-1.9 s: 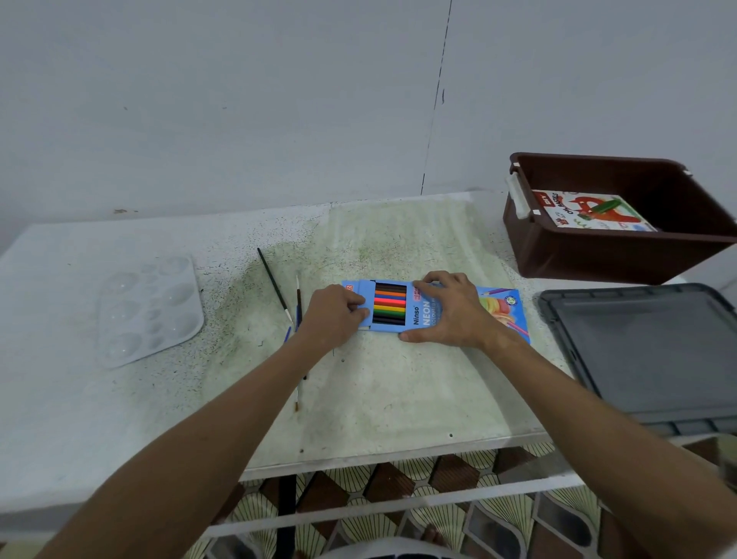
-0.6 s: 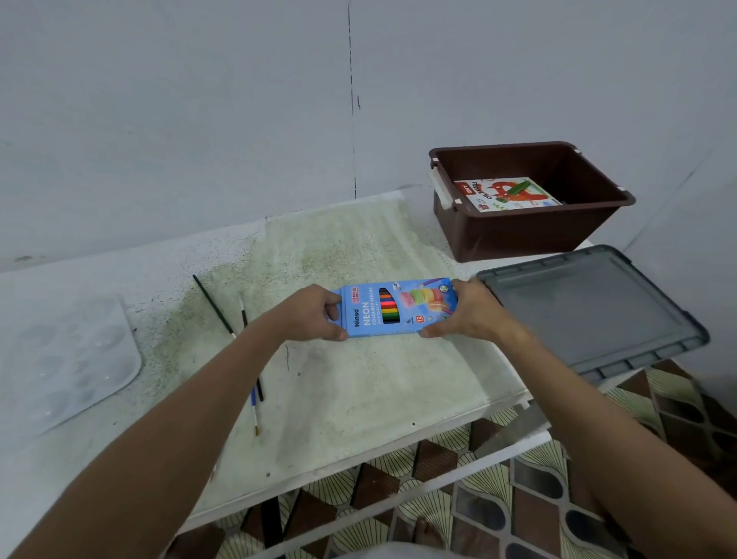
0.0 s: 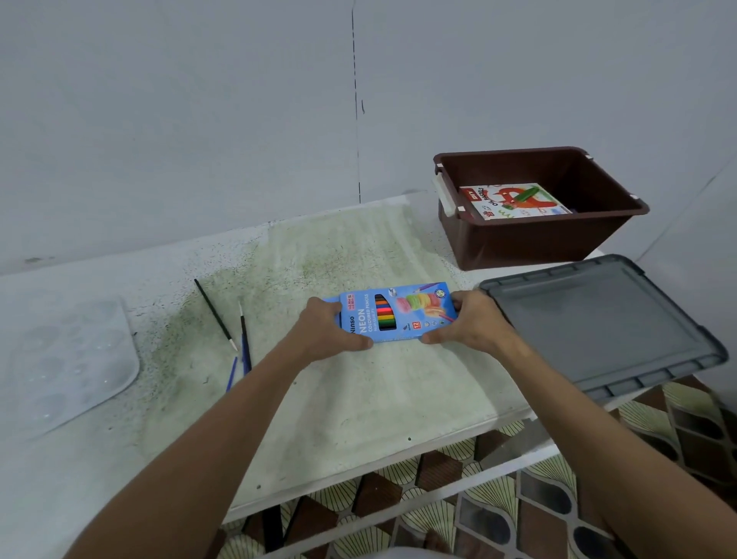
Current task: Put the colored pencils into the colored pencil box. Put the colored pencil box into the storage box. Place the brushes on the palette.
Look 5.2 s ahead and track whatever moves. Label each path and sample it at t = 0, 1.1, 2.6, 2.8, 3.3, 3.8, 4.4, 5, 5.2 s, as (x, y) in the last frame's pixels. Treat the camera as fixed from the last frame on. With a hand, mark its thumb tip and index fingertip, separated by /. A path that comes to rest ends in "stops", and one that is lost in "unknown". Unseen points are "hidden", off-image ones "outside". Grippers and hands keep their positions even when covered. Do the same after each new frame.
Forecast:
blue colored pencil box: (394, 312) (533, 179) (520, 213) (519, 214) (509, 209) stops
set of colored pencils: (386, 312) (524, 178) (513, 217) (512, 217) (516, 211) stops
white paint palette: (63, 362) hidden hidden hidden hidden hidden (72, 361) (76, 272) (192, 259)
left hand: (371, 347)/(354, 326) (505, 201)/(470, 178) (499, 221)/(478, 199) (502, 221)/(473, 204) (490, 195)/(476, 172) (233, 282)/(218, 262) (35, 407)/outside (32, 341)/(20, 310) (112, 300)/(122, 279)
right hand: (422, 339)/(438, 316) (572, 199)/(578, 186) (562, 214)/(556, 193) (556, 210)/(554, 195) (526, 197)/(524, 174) (255, 294)/(249, 268) (85, 396)/(113, 332) (84, 301)/(149, 248) (185, 262)/(243, 218)

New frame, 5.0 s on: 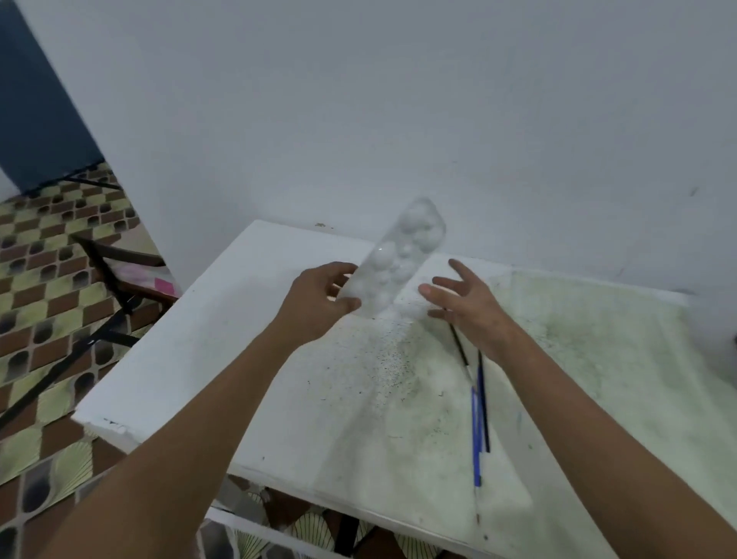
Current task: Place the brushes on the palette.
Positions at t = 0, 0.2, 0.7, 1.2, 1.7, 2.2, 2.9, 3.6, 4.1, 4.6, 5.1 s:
white paint palette: (394, 258) (486, 285) (626, 376) (605, 396) stops
blue paintbrush: (477, 455) (477, 455) (477, 455) (477, 455) (477, 455) (470, 449) (418, 415) (348, 433) (356, 372) (351, 375) (484, 346)
blue paintbrush: (479, 424) (479, 424) (479, 424) (479, 424) (479, 424) (473, 413) (422, 410) (362, 419) (353, 371) (349, 374) (476, 344)
black paintbrush: (483, 394) (483, 394) (483, 394) (483, 394) (483, 394) (483, 394) (491, 396) (449, 322) (414, 332) (416, 341) (586, 336)
black paintbrush: (459, 346) (459, 346) (459, 346) (459, 346) (459, 346) (459, 346) (459, 346) (459, 346) (404, 346) (407, 340) (567, 330)
left hand: (359, 302)/(361, 275) (425, 296)/(442, 284) (585, 414)/(574, 332) (568, 437)/(551, 384) (478, 399)/(467, 402) (486, 447)/(469, 437) (394, 427)/(396, 420) (374, 385)/(368, 392) (350, 377)/(344, 377) (341, 381)/(337, 383) (473, 348)/(474, 350)
right hand: (418, 292)/(447, 259) (522, 297)/(545, 266) (683, 435)/(688, 381) (654, 453)/(671, 398) (561, 409)/(552, 385) (494, 391)/(478, 373) (487, 364)/(512, 376) (452, 322)/(448, 321) (410, 340)/(397, 336) (420, 339)/(419, 341) (583, 346)/(585, 343)

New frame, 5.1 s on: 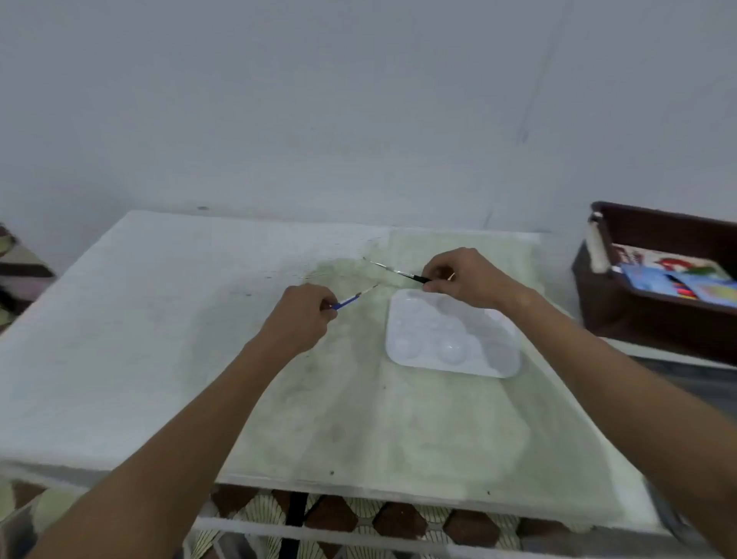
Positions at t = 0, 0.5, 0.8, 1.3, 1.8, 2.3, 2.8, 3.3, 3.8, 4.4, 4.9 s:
blue paintbrush: (343, 303) (468, 333) (451, 330) (430, 332) (449, 330) (431, 351) (431, 351) (372, 439) (375, 417) (444, 330) (451, 331)
blue paintbrush: (343, 303) (466, 333) (452, 331) (430, 332) (453, 332) (444, 332) (444, 332) (444, 332) (444, 332) (449, 327) (451, 327)
black paintbrush: (421, 279) (483, 302) (463, 306) (461, 318) (467, 310) (460, 324) stops
black paintbrush: (419, 278) (471, 303) (453, 308) (452, 319) (462, 312) (445, 326) (445, 326) (445, 326) (445, 326) (450, 323) (453, 323)
left hand: (331, 306)/(335, 308) (463, 327)/(465, 328) (447, 327)/(449, 333) (429, 325)/(432, 329) (447, 326)/(448, 330) (418, 331)/(420, 317) (417, 412)/(415, 390) (389, 449)/(386, 441) (379, 427)/(376, 408) (428, 325)/(430, 325) (438, 325)/(435, 311)
right hand: (426, 289)/(426, 286) (480, 309)/(472, 305) (463, 310)/(453, 310) (468, 323)/(456, 318) (457, 314)/(443, 314) (477, 331)/(471, 315) (471, 345)/(464, 321) (470, 346)/(463, 324) (473, 344)/(471, 319) (484, 329)/(475, 325) (496, 325)/(489, 314)

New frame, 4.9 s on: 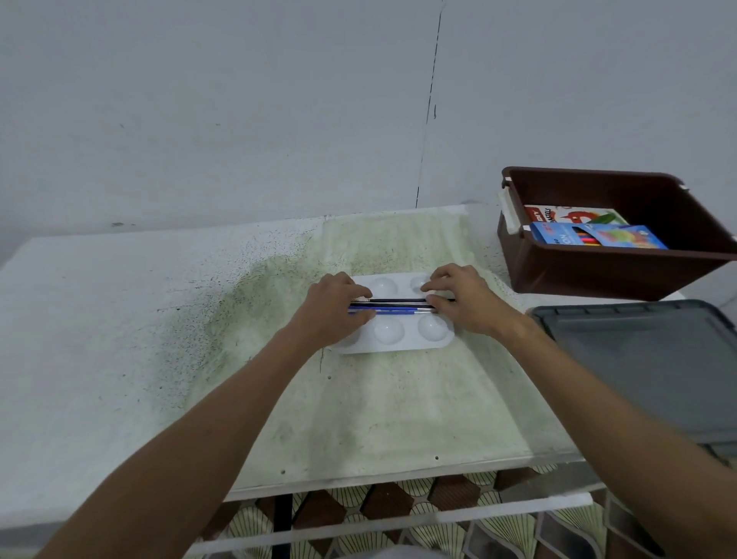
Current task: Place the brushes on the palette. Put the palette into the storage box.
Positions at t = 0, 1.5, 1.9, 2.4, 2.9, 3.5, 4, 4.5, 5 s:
white paint palette: (389, 311) (389, 311) (389, 311) (389, 305) (509, 212) (610, 220) (595, 224) stops
blue paintbrush: (389, 311) (388, 311) (388, 313) (389, 304) (503, 210) (604, 218) (590, 221) stops
blue paintbrush: (389, 308) (385, 309) (386, 311) (387, 303) (503, 208) (604, 217) (591, 220) stops
black paintbrush: (394, 300) (404, 301) (402, 302) (397, 295) (517, 202) (621, 212) (606, 215) stops
black paintbrush: (389, 303) (389, 305) (390, 306) (389, 298) (507, 205) (609, 213) (596, 217) stops
left hand: (373, 308)/(370, 294) (334, 316)/(327, 304) (337, 314)/(328, 299) (339, 304)/(337, 293) (448, 208)/(446, 200) (566, 208)/(555, 204) (551, 212)/(542, 217) (546, 212)/(535, 217) (546, 211)/(533, 206)
right hand: (428, 298)/(422, 288) (466, 309)/(476, 319) (460, 309)/(453, 308) (444, 303)/(443, 284) (577, 211)/(572, 197) (668, 223)/(657, 218) (652, 220)/(643, 222) (645, 223)/(636, 211) (646, 222)/(640, 203)

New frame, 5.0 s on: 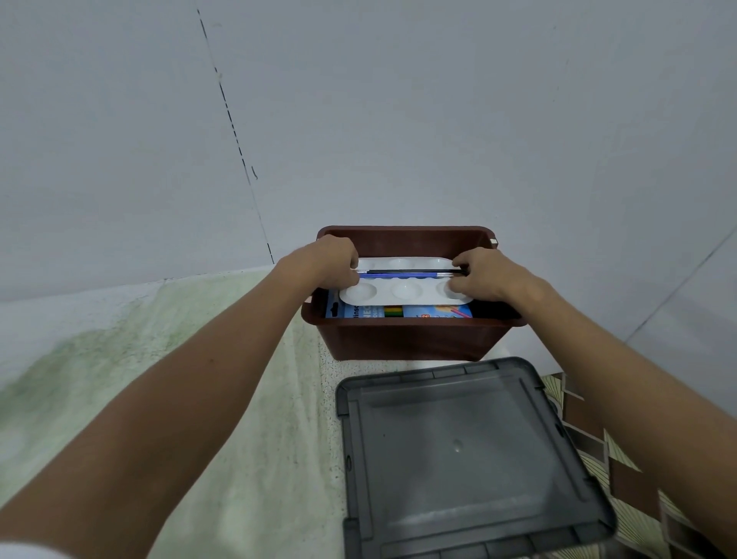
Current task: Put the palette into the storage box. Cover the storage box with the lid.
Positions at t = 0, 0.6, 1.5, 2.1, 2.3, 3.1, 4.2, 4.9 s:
gray plastic lid: (464, 455) (464, 455) (442, 446) (414, 169) (412, 200) (409, 268) (411, 272) (408, 274)
brown storage box: (411, 295) (411, 295) (411, 295) (411, 295) (411, 295) (411, 295) (411, 295) (409, 317)
left hand: (355, 273)/(352, 265) (378, 328)/(374, 303) (317, 486)/(303, 396) (219, 92)/(267, 135) (298, 240)/(295, 172) (342, 313)/(316, 256) (329, 275)/(321, 280) (333, 275)/(323, 255)
right hand: (450, 280)/(454, 258) (475, 331)/(481, 307) (515, 548)/(587, 442) outside/(575, 206) (503, 281)/(513, 223) (480, 320)/(489, 243) (498, 280)/(504, 259) (485, 283)/(496, 250)

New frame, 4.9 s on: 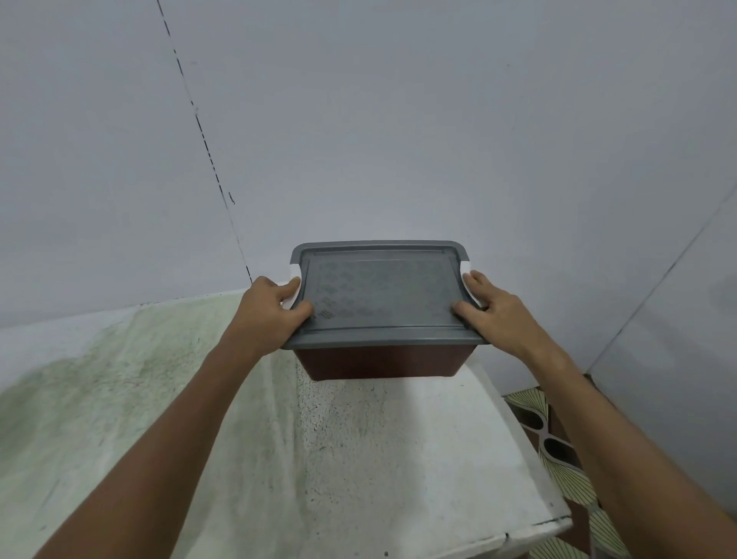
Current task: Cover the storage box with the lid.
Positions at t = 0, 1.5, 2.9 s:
gray plastic lid: (382, 293) outside outside
brown storage box: (383, 334) outside outside
left hand: (307, 296)/(298, 276) outside outside
right hand: (454, 299)/(463, 268) outside/(103, 366) (17, 366)/(110, 300)

